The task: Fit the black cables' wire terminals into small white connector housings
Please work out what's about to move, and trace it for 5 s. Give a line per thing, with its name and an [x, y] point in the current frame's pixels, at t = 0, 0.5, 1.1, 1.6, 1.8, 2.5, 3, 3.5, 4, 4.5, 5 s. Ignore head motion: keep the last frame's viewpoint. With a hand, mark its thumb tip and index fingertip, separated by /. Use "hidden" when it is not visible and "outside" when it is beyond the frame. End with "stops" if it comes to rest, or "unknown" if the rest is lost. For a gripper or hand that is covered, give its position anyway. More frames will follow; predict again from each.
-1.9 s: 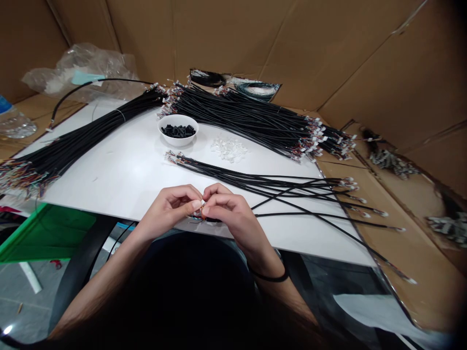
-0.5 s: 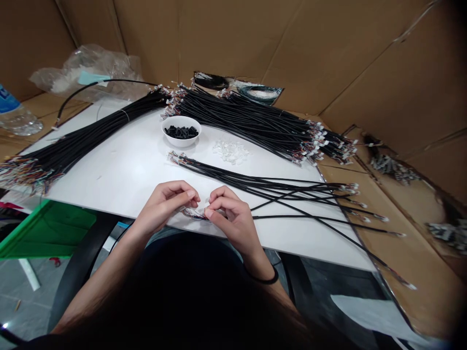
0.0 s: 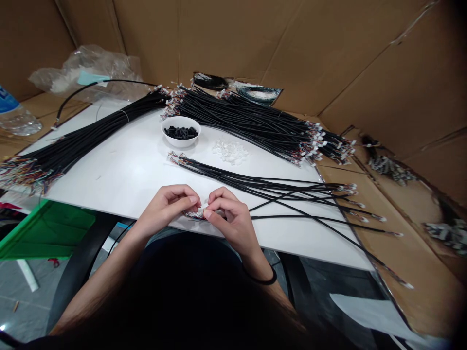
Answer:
left hand: [200, 197]/[199, 205] [195, 204]/[199, 202] [199, 209]/[199, 204] [200, 212]/[200, 205] [200, 211]/[200, 204] [200, 207]/[200, 204] [200, 205]/[201, 205] [200, 207]/[201, 206] [203, 208]/[201, 206] stops

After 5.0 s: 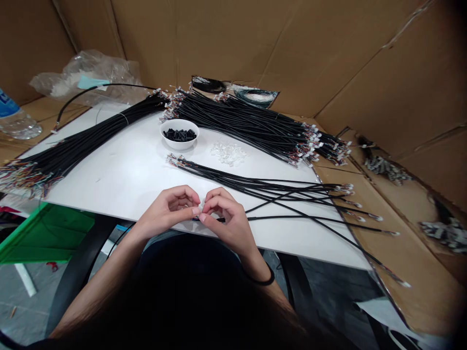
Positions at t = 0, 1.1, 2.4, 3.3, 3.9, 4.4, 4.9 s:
left hand: [203, 210]/[199, 205] [203, 212]/[203, 211] [202, 209]/[196, 211] [201, 208]/[196, 216] [202, 204]/[197, 213] [201, 201]/[198, 209] [201, 199]/[197, 213]

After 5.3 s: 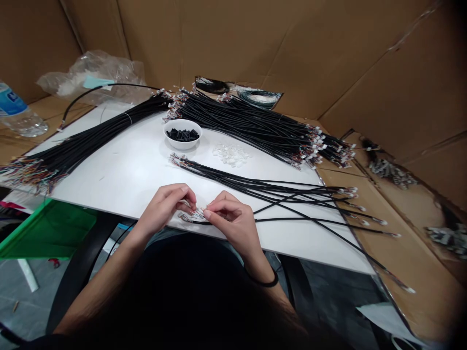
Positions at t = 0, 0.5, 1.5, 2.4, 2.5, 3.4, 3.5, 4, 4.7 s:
left hand: [191, 186]/[194, 203] [206, 202]/[198, 217] [204, 207]/[195, 221] [204, 208]/[195, 222] [204, 209]/[195, 222] [205, 210]/[191, 224] [205, 210]/[192, 225] stops
right hand: [203, 212]/[204, 213] [203, 212]/[204, 214] [200, 218]/[203, 223] [199, 222]/[205, 225] [198, 222]/[205, 225] [197, 225]/[204, 228] [197, 225]/[204, 228] [195, 224]/[205, 228] [194, 222]/[205, 228]

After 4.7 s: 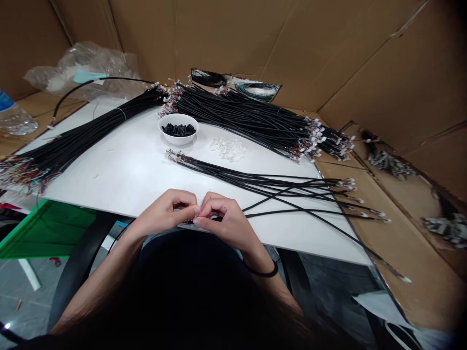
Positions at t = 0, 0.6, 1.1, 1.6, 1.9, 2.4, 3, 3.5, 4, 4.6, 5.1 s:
left hand: [202, 210]/[187, 221] [201, 203]/[188, 218] [201, 209]/[193, 220] [201, 208]/[193, 220] [200, 208]/[191, 219] [200, 206]/[190, 219] [198, 208]/[190, 219] [200, 208]/[192, 221] [201, 207]/[193, 220] [204, 210]/[196, 221] [200, 207]/[197, 220]

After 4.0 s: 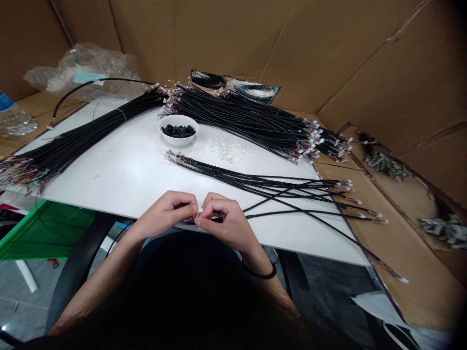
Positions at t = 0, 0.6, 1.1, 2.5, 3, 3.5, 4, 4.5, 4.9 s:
right hand: [195, 218]/[203, 225] [194, 219]/[203, 224] [196, 219]/[204, 224] [200, 212]/[201, 216] [201, 213]/[199, 218] [201, 214]/[199, 220] stops

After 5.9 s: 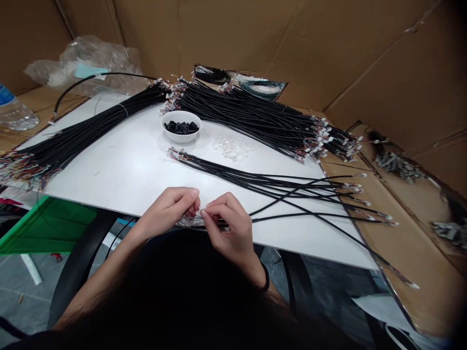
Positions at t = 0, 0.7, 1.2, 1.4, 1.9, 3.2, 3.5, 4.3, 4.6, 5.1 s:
left hand: [200, 191]/[194, 212] [205, 206]/[199, 213] [202, 203]/[196, 215] [202, 203]/[197, 216] [203, 203]/[196, 217] [203, 205]/[195, 217] [204, 204]/[196, 217] [202, 211]/[199, 213] stops

